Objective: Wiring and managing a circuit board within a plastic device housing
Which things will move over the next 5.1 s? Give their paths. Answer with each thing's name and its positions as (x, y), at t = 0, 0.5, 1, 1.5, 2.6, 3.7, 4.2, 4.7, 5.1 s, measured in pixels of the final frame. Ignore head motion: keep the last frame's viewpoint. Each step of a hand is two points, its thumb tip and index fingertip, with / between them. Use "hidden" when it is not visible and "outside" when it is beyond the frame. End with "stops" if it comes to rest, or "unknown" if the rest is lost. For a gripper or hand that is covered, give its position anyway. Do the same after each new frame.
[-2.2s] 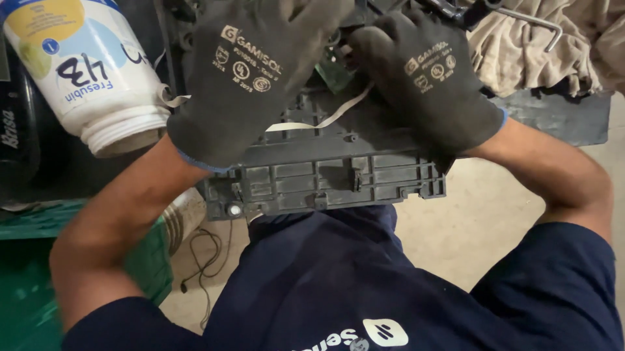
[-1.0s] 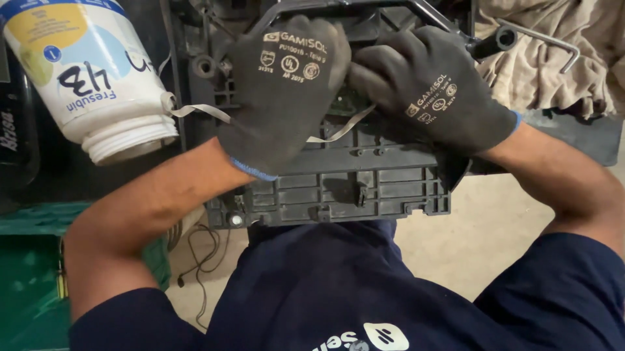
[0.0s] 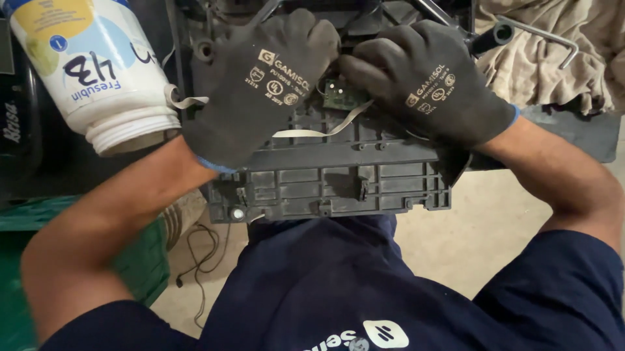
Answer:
small green circuit board: (340, 94) (339, 93) (337, 83) (334, 78) (334, 109) (334, 109) (332, 115) (330, 117) (335, 94)
white ribbon cable: (293, 133) (293, 133) (293, 133) (218, 114) (251, 147) (224, 145) (222, 155) (218, 150) (206, 152)
red and white wires: hidden hidden hidden hidden (357, 91) (381, 125) stops
left hand: (296, 29)/(305, 54) (332, 14)/(312, 37) (311, 77)/(311, 68) (303, 140)/(291, 135) (317, 176)/(312, 190) (335, 162)/(312, 132) (319, 142)/(316, 151) (295, 137)/(298, 156) (273, 128)/(286, 149)
right hand: (360, 57)/(344, 52) (359, 63)/(344, 58) (351, 66)/(356, 52) (328, 101)/(346, 62) (353, 113)/(345, 71) (405, 99)/(381, 62) (380, 85)/(333, 88) (346, 82)/(321, 95) (368, 64)/(342, 71)

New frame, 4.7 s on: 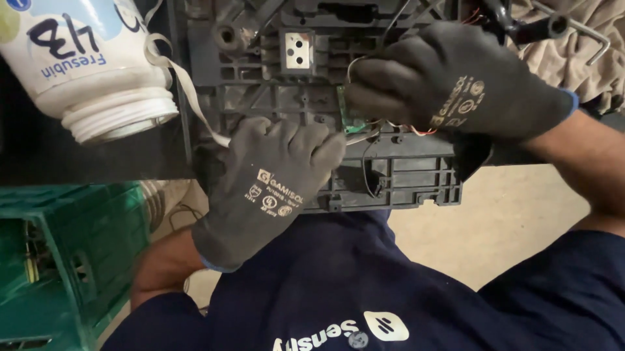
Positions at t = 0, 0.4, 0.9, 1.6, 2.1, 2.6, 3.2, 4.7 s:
small green circuit board: (350, 109) (357, 84) (373, 68) (390, 70) (411, 72) (420, 66) stops
black plastic socket module: hidden hidden hidden (499, 124) (436, 177) (430, 186) (432, 184) (449, 154)
white ribbon cable: (224, 141) (210, 142) (217, 126) (227, 126) stops
red and white wires: (418, 131) (418, 131) (418, 131) (437, 124) (392, 141) (390, 174) (396, 169) (424, 145)
left hand: (312, 130)/(315, 152) (288, 119)/(303, 144) (311, 97)/(318, 123) (349, 98)/(352, 99) (380, 75)/(389, 60) (402, 100)/(396, 103) (430, 92)/(423, 70) (350, 148)/(373, 150)
right hand: (370, 71)/(345, 85) (396, 53)/(369, 59) (462, 100)/(448, 66) (483, 153)/(508, 92) (421, 198)/(437, 152) (415, 204)/(442, 169) (420, 198)/(448, 169) (481, 156)/(489, 139)

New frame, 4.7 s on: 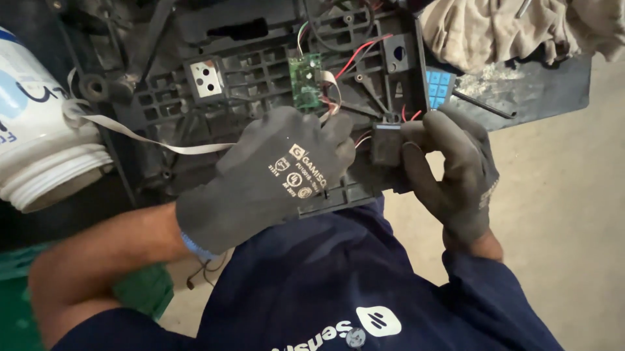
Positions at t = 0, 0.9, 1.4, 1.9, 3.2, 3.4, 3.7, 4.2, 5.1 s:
small green circuit board: (306, 82) (277, 110) (270, 123) (268, 127) (260, 117) stops
black plastic socket module: (387, 144) (380, 157) (406, 166) (420, 183) (412, 173) (412, 171) (397, 186) (366, 145) (424, 138)
red and white wires: (361, 140) (328, 166) (345, 167) (358, 155) (377, 161) (380, 158) (360, 141) (328, 114) (352, 124)
left hand: (294, 156)/(315, 154) (286, 140)/(269, 130) (286, 148)/(266, 91) (271, 143)/(267, 97) (351, 165)/(346, 143) (351, 181)/(369, 124) (384, 193)/(364, 159) (356, 173)/(319, 186) (287, 133)/(279, 103)
right hand: (421, 140)/(420, 123) (366, 172)/(376, 128) (388, 177)/(405, 148) (424, 145)/(385, 168) (422, 164)/(399, 157) (434, 119)/(394, 176) (407, 171)/(398, 186) (382, 169)/(390, 148) (442, 138)/(425, 107)

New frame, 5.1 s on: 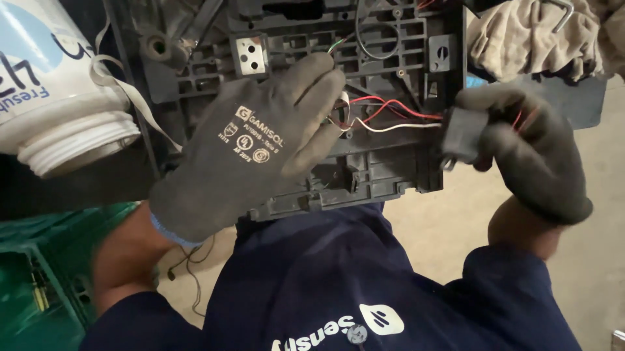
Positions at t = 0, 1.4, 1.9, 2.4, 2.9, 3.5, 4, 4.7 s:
small green circuit board: (324, 95) (324, 95) (324, 95) (324, 95) (322, 122) hidden hidden hidden
black plastic socket module: (463, 136) (413, 155) (438, 156) (430, 147) (437, 147) (435, 146) (436, 148) (439, 141)
red and white wires: (389, 116) (388, 114) (393, 131) (384, 139) (377, 145) (376, 150) (377, 148) (381, 141)
left hand: (334, 117)/(332, 85) (361, 117)/(346, 108) (330, 129)/(342, 144) (343, 153)/(327, 158) (309, 127)/(323, 83) (320, 144)/(335, 92) (323, 122)/(335, 92) (312, 115)/(330, 104)
right hand: (484, 136)/(465, 105) (405, 167)/(418, 121) (429, 168)/(442, 121) (416, 160)/(443, 125) (436, 148)/(438, 124) (438, 145)/(430, 136) (441, 139)/(435, 127) (442, 138)/(438, 124)

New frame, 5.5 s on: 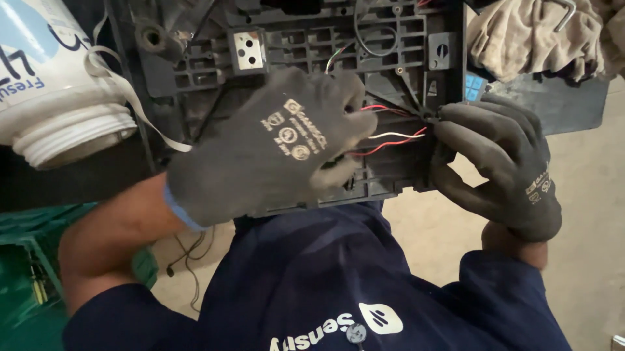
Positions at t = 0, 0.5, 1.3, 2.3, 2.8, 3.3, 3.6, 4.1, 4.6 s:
small green circuit board: hidden (324, 90) hidden (326, 91) (328, 96) (325, 114) (330, 113) (328, 103) (301, 100)
black plastic socket module: (440, 146) (437, 146) (435, 149) (438, 144) (434, 145) (429, 144) (432, 141) (408, 157) (387, 165)
white ribbon cable: (184, 147) (184, 147) (184, 147) (184, 147) (184, 147) (184, 147) (184, 147) (184, 147) (203, 152)
red and white wires: (391, 140) (392, 140) (387, 134) (385, 135) (379, 134) (373, 140) (374, 135) (368, 130) (342, 118)
left hand: (360, 152)/(345, 126) (339, 118)/(331, 139) (332, 111)/(347, 109) (303, 136)/(335, 143) (304, 125)/(314, 107) (306, 118)/(332, 67) (335, 142)/(335, 79) (328, 122)/(320, 60) (318, 160)/(311, 164)
right hand: (439, 143)/(440, 127) (434, 147)/(436, 130) (431, 156)/(435, 137) (437, 145)/(441, 128) (429, 147)/(445, 116) (437, 130)/(438, 130) (438, 133)/(448, 118) (400, 172)/(412, 138) (414, 137)/(426, 102)

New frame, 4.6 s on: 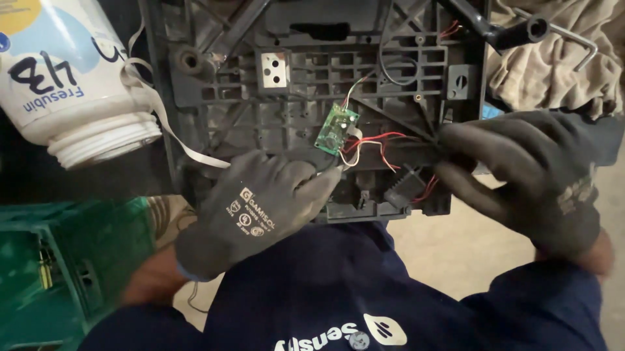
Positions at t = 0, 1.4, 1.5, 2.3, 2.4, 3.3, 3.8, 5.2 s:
small green circuit board: (337, 129) (337, 129) (337, 129) (324, 119) (327, 118) (318, 112) (319, 110) (321, 136)
white ribbon cable: (220, 163) (186, 158) (188, 158) (201, 156) (201, 156) (197, 160) (188, 162) (242, 185)
red and white wires: (375, 146) (375, 146) (375, 146) (362, 133) (366, 127) (357, 130) (340, 135) (348, 158)
left hand: (330, 176)/(323, 180) (292, 153)/(294, 172) (291, 153)/(296, 170) (294, 152)/(299, 163) (295, 152)/(299, 163) (296, 149)/(302, 168) (282, 146)/(283, 172) (297, 171)/(285, 126)
right hand: (427, 162)/(441, 130) (349, 123)/(339, 98) (341, 110)/(333, 89) (374, 140)/(378, 123) (385, 137)/(383, 122) (371, 140)/(372, 122) (393, 159)/(365, 120) (350, 132)/(352, 139)

